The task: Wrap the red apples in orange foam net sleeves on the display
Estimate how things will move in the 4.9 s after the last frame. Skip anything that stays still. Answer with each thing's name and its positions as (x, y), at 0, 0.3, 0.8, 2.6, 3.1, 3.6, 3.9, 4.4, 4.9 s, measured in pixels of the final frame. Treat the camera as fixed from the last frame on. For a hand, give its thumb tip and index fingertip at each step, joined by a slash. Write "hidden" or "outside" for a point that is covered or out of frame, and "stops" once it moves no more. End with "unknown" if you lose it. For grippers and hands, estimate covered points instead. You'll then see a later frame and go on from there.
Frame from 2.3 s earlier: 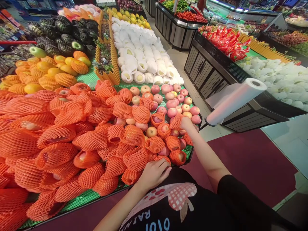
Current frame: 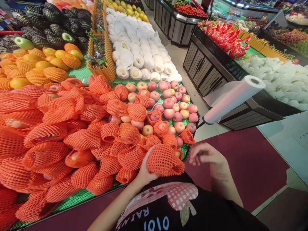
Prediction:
orange foam net sleeve: (165, 160) (167, 166) (166, 163) (167, 155) (156, 157) (156, 155) (159, 153) (164, 95) hidden
red apple: (161, 160) (164, 165) (166, 163) (167, 155) (155, 155) (155, 154) (161, 150) (163, 94) hidden
left hand: (164, 172)/(157, 147) (166, 177)/(160, 153) (160, 174)/(157, 152) (169, 165)/(161, 142) (164, 164)/(143, 150) (168, 165)/(147, 144) (159, 157)/(151, 143) (153, 155)/(147, 144) (126, 164)/(117, 155)
right hand: (198, 161)/(186, 156) (172, 156)/(165, 149) (177, 149)/(168, 147) (171, 146)/(166, 145) (170, 161)/(160, 150) (167, 152)/(164, 147) (165, 153)/(162, 140) (160, 101)/(166, 90) unknown

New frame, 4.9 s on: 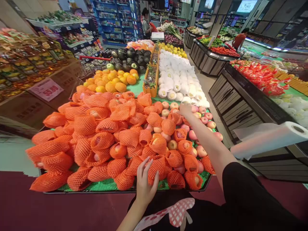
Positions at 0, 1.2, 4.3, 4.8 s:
orange foam net sleeve: hidden (137, 193) hidden (212, 189)
red apple: (193, 135) (193, 135) hidden (194, 178)
left hand: (155, 170)/(153, 160) (131, 197)/(134, 194) (192, 177)/(195, 178) (207, 194)/(203, 169)

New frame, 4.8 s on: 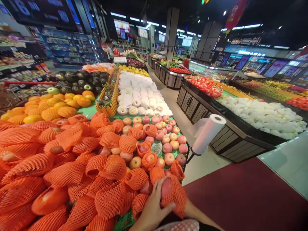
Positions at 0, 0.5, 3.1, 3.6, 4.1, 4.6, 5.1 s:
orange foam net sleeve: (176, 196) (177, 195) (161, 181) (165, 182) (171, 151) (156, 145) (158, 144)
red apple: (168, 190) (172, 196) (161, 178) (165, 182) (171, 152) (164, 147) (158, 144)

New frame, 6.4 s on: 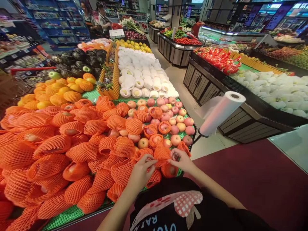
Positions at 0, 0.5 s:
orange foam net sleeve: (162, 154) (149, 160)
left hand: (152, 162)/(158, 161) (172, 178)/(177, 178)
right hand: (169, 162)/(172, 158) (162, 159)/(161, 165)

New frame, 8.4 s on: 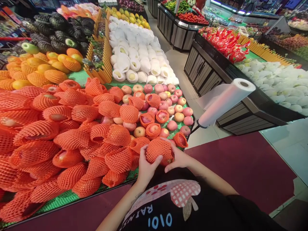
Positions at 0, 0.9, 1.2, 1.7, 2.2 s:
orange foam net sleeve: (159, 151) (176, 144) (195, 138) (194, 126) (169, 125)
red-yellow apple: (159, 151) (175, 142) (195, 137) (195, 126) (170, 125)
dark red apple: (172, 126) (172, 126) (171, 126) (171, 126) (149, 145)
left hand: (160, 154)/(149, 146) (162, 136)/(167, 137) (173, 128)/(178, 126) (169, 134)/(173, 124) (155, 152)/(150, 137)
right hand: (164, 173)/(160, 139) (185, 139)/(173, 138) (208, 136)/(190, 132) (200, 124)/(195, 121) (171, 132)/(169, 119)

